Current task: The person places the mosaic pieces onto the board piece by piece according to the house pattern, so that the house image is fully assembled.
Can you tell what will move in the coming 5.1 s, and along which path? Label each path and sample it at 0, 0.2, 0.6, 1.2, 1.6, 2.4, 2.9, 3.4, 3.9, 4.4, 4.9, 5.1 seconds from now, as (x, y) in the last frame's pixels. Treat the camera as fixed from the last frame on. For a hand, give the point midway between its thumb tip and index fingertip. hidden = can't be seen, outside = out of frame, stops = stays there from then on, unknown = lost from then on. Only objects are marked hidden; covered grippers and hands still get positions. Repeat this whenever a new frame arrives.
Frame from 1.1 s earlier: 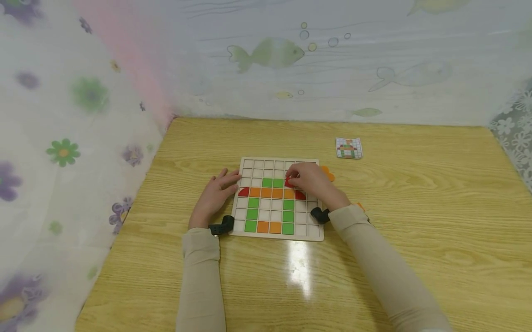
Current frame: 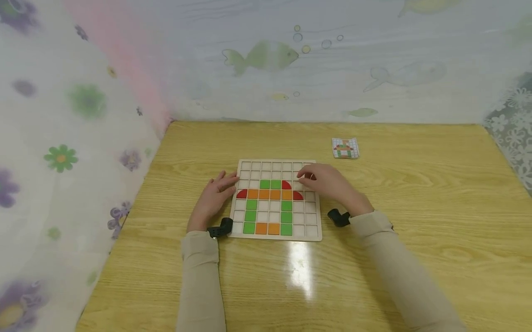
red quarter-circle tile: (321, 184) (321, 184) (321, 184) (323, 184) (323, 183) (321, 182) (289, 184) (266, 183) (255, 184) stops
right hand: (296, 180) (304, 182) (320, 183) (322, 185) (318, 184) (316, 185) (288, 182) (261, 181) (250, 180) (250, 183) (255, 182) (263, 184)

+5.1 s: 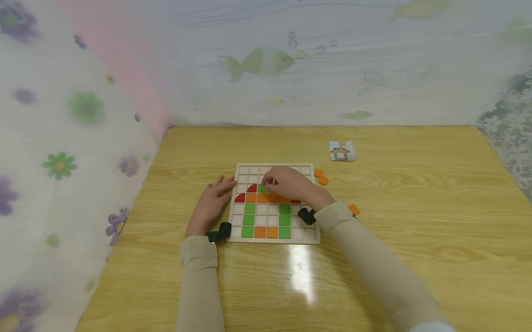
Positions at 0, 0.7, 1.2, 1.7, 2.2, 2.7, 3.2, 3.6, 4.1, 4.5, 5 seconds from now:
orange square tile: (353, 209) (353, 209) (353, 208) (354, 210) (344, 206) (317, 193) (298, 178) (286, 173) (275, 173) (274, 176) (274, 179)
right hand: (261, 187) (316, 202) (344, 211) (349, 212) (338, 207) (310, 191) (293, 178) (283, 170) (273, 171) stops

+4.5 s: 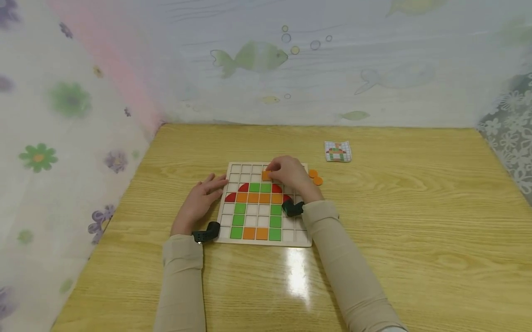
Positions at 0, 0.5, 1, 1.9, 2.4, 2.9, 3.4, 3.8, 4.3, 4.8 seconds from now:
orange round tile: (318, 181) (318, 181) (317, 181) (317, 181) (318, 183) (319, 180) (303, 169) (282, 164) (269, 163) (267, 170)
orange round tile: (313, 173) (313, 173) (313, 173) (312, 173) (311, 156) stops
right hand: (265, 173) (264, 173) (284, 167) (313, 179) (314, 182) (315, 179) (300, 165) (280, 161) (268, 161) (267, 166)

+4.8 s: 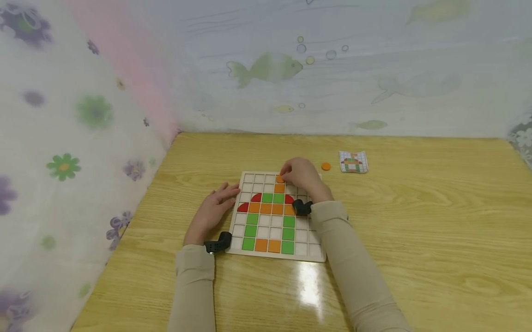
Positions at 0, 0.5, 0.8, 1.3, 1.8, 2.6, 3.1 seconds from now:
orange round tile: (326, 166) (326, 166) (326, 166) (326, 166) (325, 165) (306, 169) (293, 176)
right hand: (280, 175) (290, 167) (304, 163) (321, 159) (321, 165) (304, 164) (291, 173)

